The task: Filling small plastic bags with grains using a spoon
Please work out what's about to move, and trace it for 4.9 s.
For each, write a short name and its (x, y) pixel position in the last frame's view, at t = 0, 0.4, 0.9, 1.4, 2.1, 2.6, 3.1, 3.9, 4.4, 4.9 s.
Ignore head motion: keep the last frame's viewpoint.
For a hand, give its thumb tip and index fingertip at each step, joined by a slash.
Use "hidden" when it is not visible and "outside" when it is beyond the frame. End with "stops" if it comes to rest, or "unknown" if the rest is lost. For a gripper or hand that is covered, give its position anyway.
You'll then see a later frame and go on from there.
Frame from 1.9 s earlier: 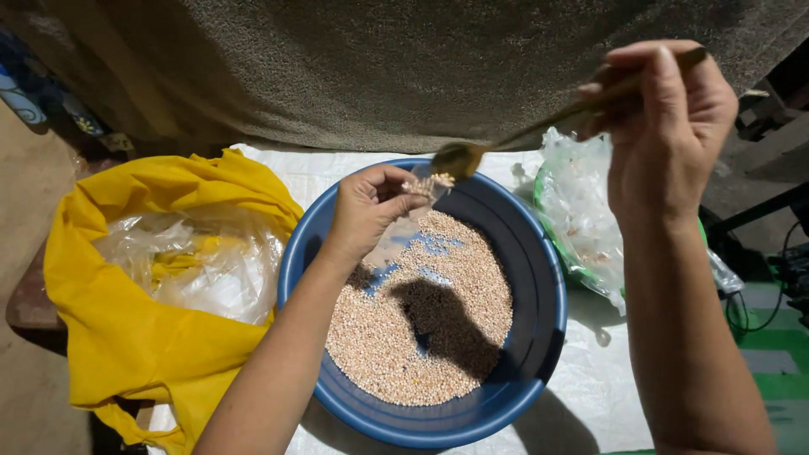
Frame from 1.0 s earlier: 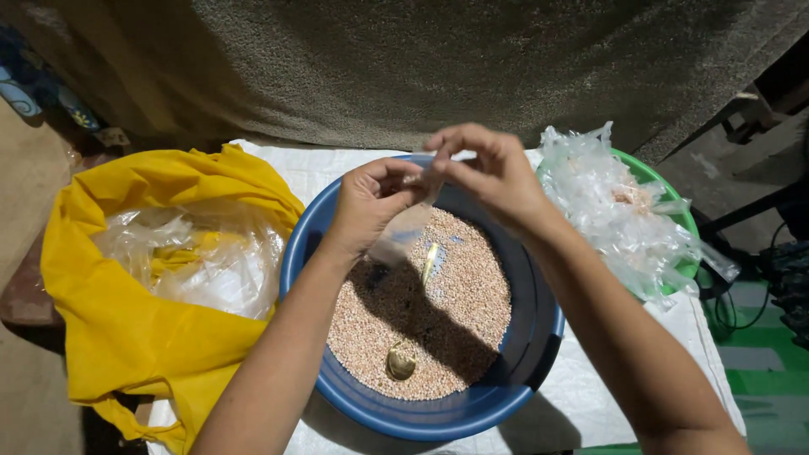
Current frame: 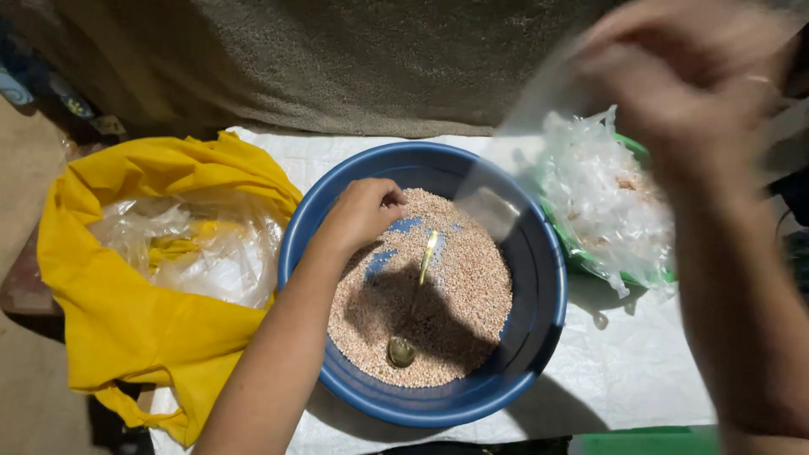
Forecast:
small clear plastic bag: (521, 139) (473, 213) (438, 198) (480, 118) (488, 142) (443, 165) (515, 126) (458, 195) (427, 152) (439, 154)
left hand: (407, 211)/(403, 205) (405, 211)/(405, 201) (450, 204)/(461, 179) (452, 214)/(462, 220) (441, 235)/(443, 232) (452, 166)/(467, 186) (465, 209)/(466, 228) (445, 265)/(435, 269) (431, 145)/(427, 161) (441, 172)/(440, 178)
right hand: (590, 66)/(560, 87) (497, 171)/(489, 160) (445, 168)/(450, 162) (523, 24)/(533, 16) (511, 72)/(525, 68) (465, 104)/(474, 108) unknown

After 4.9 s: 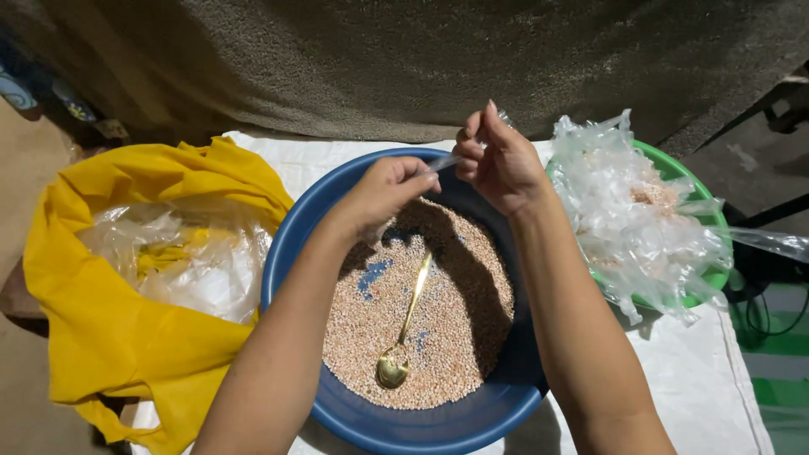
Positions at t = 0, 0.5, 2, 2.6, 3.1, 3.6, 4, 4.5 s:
small clear plastic bag: (432, 167) (382, 164) (418, 163) (396, 140) (406, 143) (413, 151) (426, 163) (406, 154)
left hand: (433, 186)/(433, 193) (380, 138)/(387, 137) (425, 158)/(427, 152) (392, 149)/(395, 141) (400, 152)/(405, 146) (412, 160)/(415, 151) (427, 156)/(427, 160) (411, 149)/(412, 151)
right hand: (491, 104)/(467, 130) (414, 153)/(402, 175) (460, 125)/(448, 122) (387, 173)/(386, 158) (401, 175)/(404, 164) (416, 167)/(414, 163) (430, 156)/(432, 146) (418, 157)/(412, 140)

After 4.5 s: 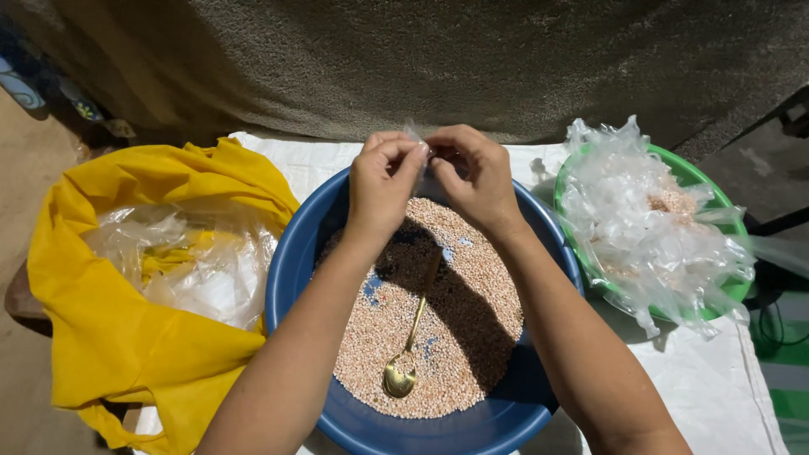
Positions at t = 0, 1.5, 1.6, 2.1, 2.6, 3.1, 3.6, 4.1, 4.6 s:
gold metal spoon: (417, 321) (417, 321) (417, 321) (420, 325) (470, 276) (459, 262) (440, 245) (435, 261) (456, 233)
small clear plastic bag: hidden hidden hidden hidden hidden (213, 190) (414, 219) (415, 215) (427, 184)
left hand: (426, 150)/(426, 151) (444, 151)/(443, 145) (441, 150)/(441, 145) (340, 185)/(337, 183) (241, 276)/(230, 265) (201, 163)/(197, 170) (400, 163)/(401, 164) (412, 170)/(404, 171) (399, 206)/(399, 205)
right hand: (432, 158)/(426, 141) (672, 219)/(655, 200) (668, 203)/(659, 175) (445, 275)/(433, 271) (520, 253)/(516, 253) (455, 222)/(465, 225) (437, 182)/(424, 189) (416, 212)/(418, 219) (463, 166)/(461, 183)

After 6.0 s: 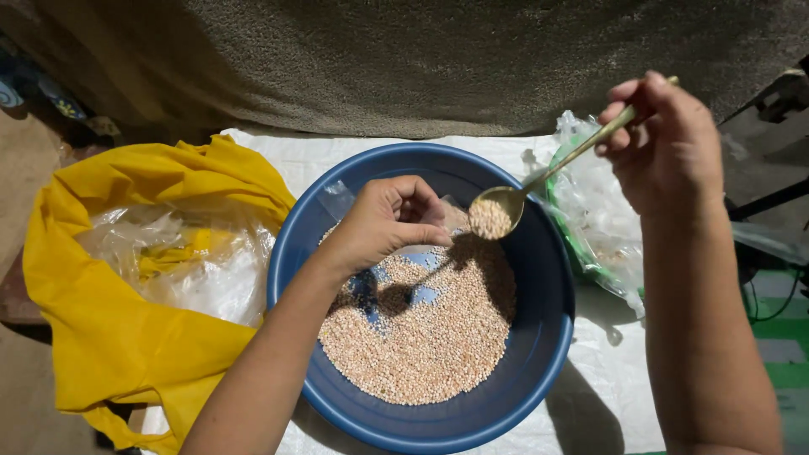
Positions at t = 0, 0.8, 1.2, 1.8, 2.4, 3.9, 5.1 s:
gold metal spoon: (569, 157) (558, 131) (559, 132) (563, 120) (490, 269) (516, 212) (421, 311)
small clear plastic bag: (436, 217) (430, 217) (430, 216) (426, 220) (428, 207) (412, 214) (504, 146)
left hand: (451, 242)/(439, 218) (451, 242)/(436, 209) (451, 237)/(437, 204) (451, 233)/(438, 202) (445, 204)/(435, 182) (438, 203)/(434, 160) (457, 229)/(460, 196)
right hand: (644, 80)/(614, 93) (646, 43)/(615, 65) (641, 47)/(612, 67) (674, 27)/(625, 49) (500, 219)/(494, 224) (566, 129)/(558, 127) (581, 50)/(585, 81)

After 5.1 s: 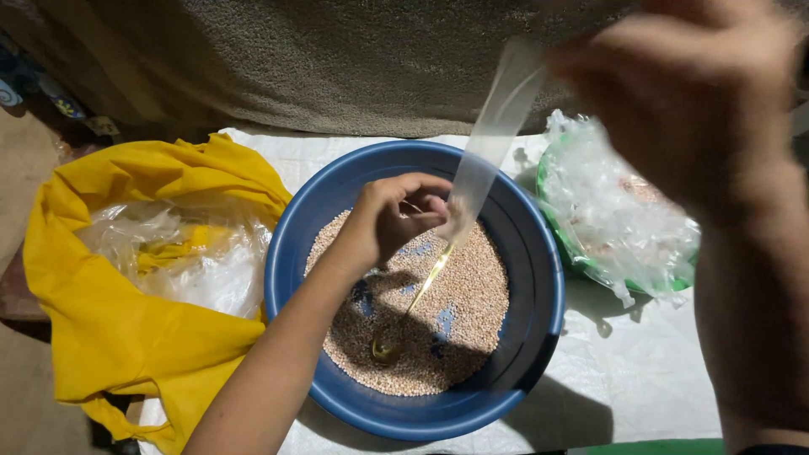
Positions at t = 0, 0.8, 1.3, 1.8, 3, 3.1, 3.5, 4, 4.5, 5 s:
small clear plastic bag: (490, 139) (464, 175) (433, 197) (496, 120) (499, 124) (500, 124) (475, 135) (456, 198) (449, 175) (401, 145)
left hand: (448, 222)/(451, 190) (389, 203)/(411, 181) (460, 169)/(465, 185) (444, 227)/(455, 238) (460, 216)/(461, 238) (461, 220)/(461, 243) (442, 199)/(457, 229) (430, 234)/(442, 265) (444, 225)/(420, 230) (394, 119)/(398, 119)
right hand: (557, 46)/(562, 75) (502, 126)/(503, 132) (463, 126)/(471, 123) (539, 21)/(551, 26) unknown

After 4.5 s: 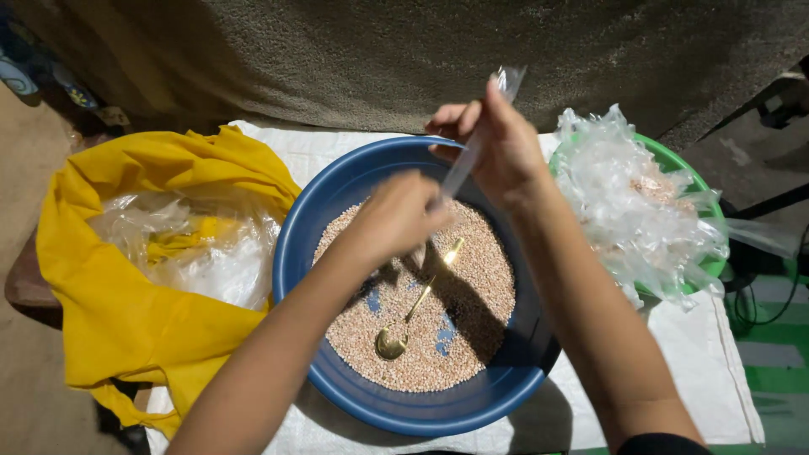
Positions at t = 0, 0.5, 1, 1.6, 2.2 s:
small clear plastic bag: (460, 171) (413, 139) (428, 147) (418, 142) (419, 135)
left hand: (454, 221)/(430, 225) (408, 113)/(411, 113) (434, 140)/(411, 160) (428, 146)/(423, 138) (409, 142)/(413, 138)
right hand: (495, 80)/(471, 132) (419, 160)/(413, 159) (447, 132)/(448, 129) (459, 115)/(463, 91) (421, 153)/(422, 124)

